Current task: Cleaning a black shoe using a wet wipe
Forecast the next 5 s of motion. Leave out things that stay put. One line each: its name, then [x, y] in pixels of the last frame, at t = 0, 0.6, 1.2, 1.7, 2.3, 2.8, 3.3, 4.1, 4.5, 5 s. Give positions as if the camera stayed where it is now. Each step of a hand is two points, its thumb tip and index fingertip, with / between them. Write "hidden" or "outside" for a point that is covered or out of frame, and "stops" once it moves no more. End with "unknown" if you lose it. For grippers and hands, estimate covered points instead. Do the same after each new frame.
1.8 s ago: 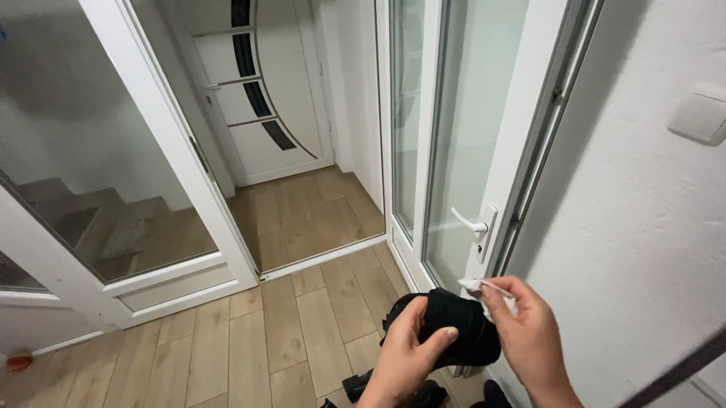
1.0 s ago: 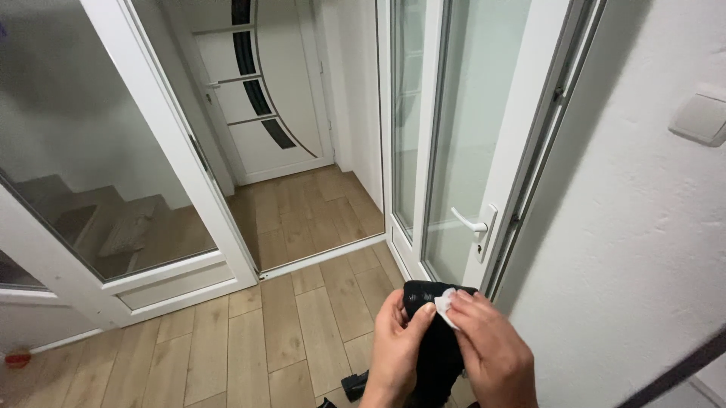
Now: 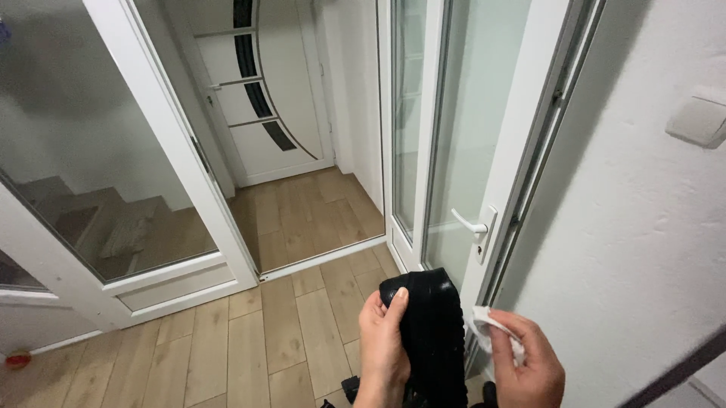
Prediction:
black sneaker: [431, 334] [429, 333] [433, 337] [426, 333] [427, 323] [419, 322] [414, 318] [408, 320] [407, 315] [417, 309]
white wet wipe: [490, 329] [454, 313] [472, 303] [432, 315] [432, 329] [435, 340] [429, 335] [483, 344] [492, 346] [503, 322]
left hand: [403, 290]/[404, 292] [403, 289]/[404, 292] [406, 293]/[406, 295] [405, 291]/[407, 295] [402, 292]/[405, 295] [388, 283]/[386, 294] [385, 282]/[387, 287] [353, 279]/[355, 275] [341, 279]/[349, 274] [408, 312]/[383, 326]
right hand: [493, 327]/[490, 317] [456, 322]/[451, 309] [467, 304]/[468, 303] [437, 328]/[431, 308] [437, 345]/[428, 331] [440, 349]/[429, 337] [438, 342]/[425, 330] [492, 331]/[477, 330] [506, 332]/[488, 327] [514, 319]/[504, 318]

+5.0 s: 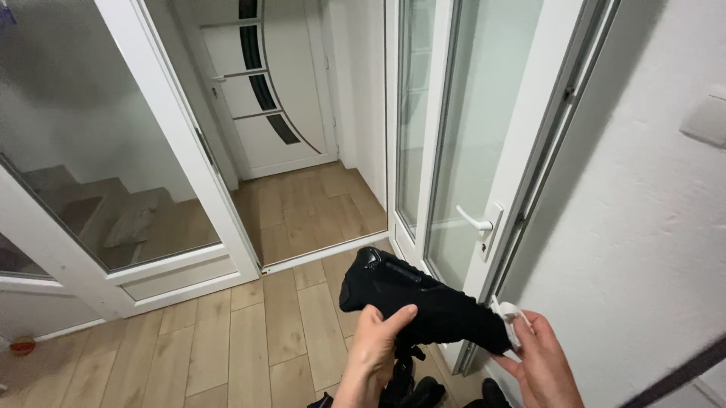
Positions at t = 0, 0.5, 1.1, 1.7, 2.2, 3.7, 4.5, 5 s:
black sneaker: [422, 304] [430, 299] [434, 296] [434, 296] [436, 295] [424, 293] [427, 295] [444, 298]
white wet wipe: [509, 320] [523, 304] [468, 294] [465, 293] [525, 289] [509, 277] [546, 285] [537, 266]
left hand: [413, 306]/[388, 320] [426, 321]/[394, 332] [432, 321]/[401, 333] [428, 318]/[398, 336] [432, 317]/[401, 338] [426, 313]/[399, 332] [405, 308]/[384, 332] [402, 305]/[387, 330]
right hand: [520, 317]/[510, 316] [537, 302]/[532, 300] [474, 311]/[467, 288] [463, 310]/[455, 291] [533, 292]/[519, 276] [521, 290]/[503, 275] [550, 287]/[536, 276] [543, 267]/[515, 260]

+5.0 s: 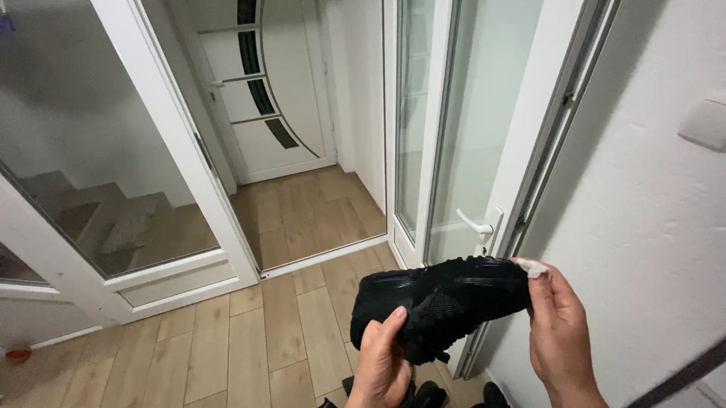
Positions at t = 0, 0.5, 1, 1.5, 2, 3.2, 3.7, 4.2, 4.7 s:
black sneaker: [442, 301] [451, 314] [449, 314] [435, 316] [427, 311] [447, 298] [442, 294] [445, 280] [442, 276]
white wet wipe: [533, 269] [535, 267] [542, 271] [473, 273] [452, 293] [489, 261] [477, 263] [452, 291] [443, 310]
left hand: [401, 309]/[385, 335] [445, 335]/[426, 323] [424, 315]/[418, 323] [413, 309]/[415, 320] [403, 301]/[405, 319] [440, 286]/[446, 293] [411, 276]/[439, 271] [394, 273]/[428, 266] [387, 275]/[422, 267]
right hand: [539, 270]/[512, 262] [550, 268]/[523, 266] [559, 264]/[537, 259] [484, 288]/[478, 252] [458, 310]/[445, 280] [500, 282]/[487, 252] [483, 286]/[468, 258] [454, 324]/[441, 295] [449, 347]/[431, 315]

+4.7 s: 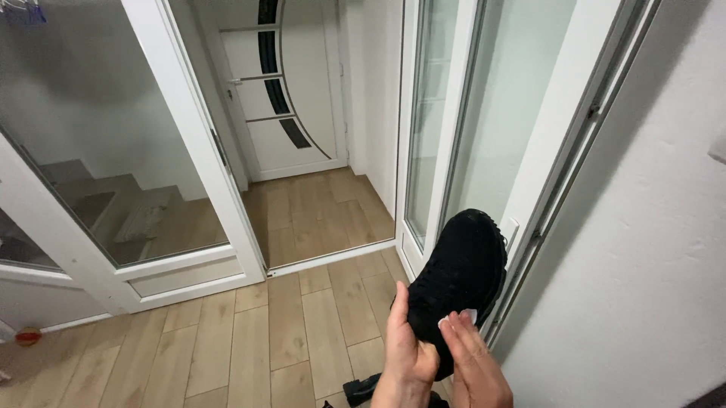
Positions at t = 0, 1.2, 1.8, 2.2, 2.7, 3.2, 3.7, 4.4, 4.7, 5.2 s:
black sneaker: [457, 286] [461, 303] [466, 306] [476, 318] [470, 318] [456, 314] [449, 307] [440, 299] [429, 296] [423, 290]
white wet wipe: [457, 320] [525, 251] [528, 252] [533, 259] [526, 252] [481, 271] [477, 286] [462, 316] [451, 336] [448, 361]
left hand: [401, 281]/[437, 275] [411, 304]/[436, 299] [465, 320]/[463, 291] [501, 363]/[484, 301] [480, 344]/[466, 313] [458, 329]/[448, 302] [448, 321]/[444, 310] [430, 310]/[428, 292] [414, 300]/[415, 286] [404, 291]/[407, 276]
right hand: [462, 358]/[444, 324] [498, 243]/[510, 231] [502, 245]/[510, 237] [514, 244]/[522, 261] [521, 246]/[518, 229] [487, 287]/[479, 258] [477, 310]/[473, 277] [463, 343]/[456, 309] [454, 364]/[447, 327] [456, 387]/[444, 353]

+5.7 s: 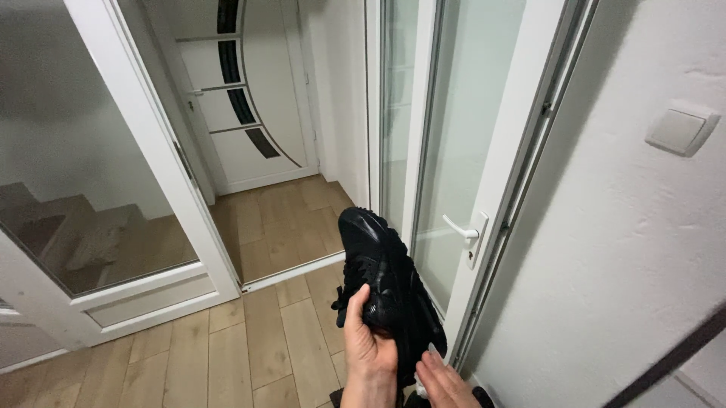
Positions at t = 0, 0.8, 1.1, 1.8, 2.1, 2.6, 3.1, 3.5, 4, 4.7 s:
black sneaker: [390, 290] [398, 294] [409, 290] [414, 308] [407, 304] [418, 312] [426, 318] [425, 315] [424, 307] [434, 319]
white wet wipe: [425, 376] [453, 383] [461, 378] [476, 298] [444, 303] [428, 294] [435, 312] [433, 341] [473, 343] [486, 307]
left hand: [366, 285]/[370, 272] [415, 312]/[394, 327] [440, 354]/[420, 316] [437, 323]/[416, 330] [435, 311]/[424, 318] [407, 290]/[411, 298] [398, 290]/[407, 301] [388, 286]/[405, 290] [389, 283]/[403, 289] [433, 315]/[437, 296]
right hand: [422, 404]/[420, 365] [456, 358]/[457, 344] [465, 352]/[463, 338] [476, 293]/[482, 286] [448, 295]/[436, 290] [431, 325]/[421, 299] [444, 350]/[426, 324] [444, 381]/[428, 349] [481, 355]/[471, 332] [478, 309]/[483, 288]

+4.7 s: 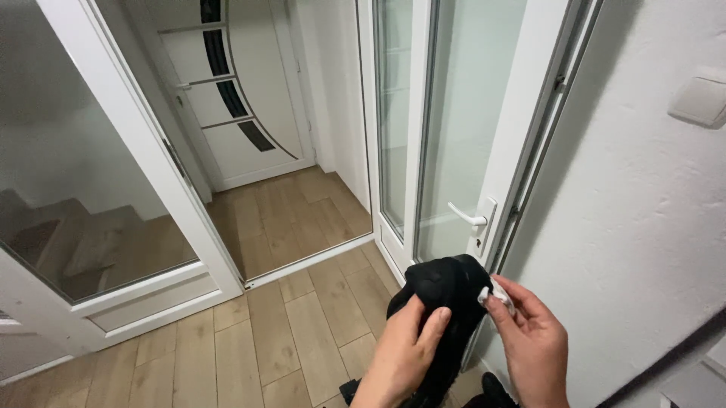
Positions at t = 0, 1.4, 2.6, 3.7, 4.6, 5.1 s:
black sneaker: [445, 312] [412, 297] [406, 296] [409, 289] [409, 293] [412, 299]
white wet wipe: [497, 297] [456, 314] [480, 316] [447, 292] [460, 294] [452, 296]
left hand: [444, 309]/[446, 289] [375, 284]/[380, 306] [344, 279]/[361, 278] [377, 287]/[388, 317] [381, 291]/[392, 315] [360, 285]/[366, 310]
right hand: [489, 300]/[493, 277] [462, 338]/[448, 315] [486, 335]/[479, 310] [451, 296]/[448, 290] [447, 295]/[458, 300] [455, 296]/[466, 303]

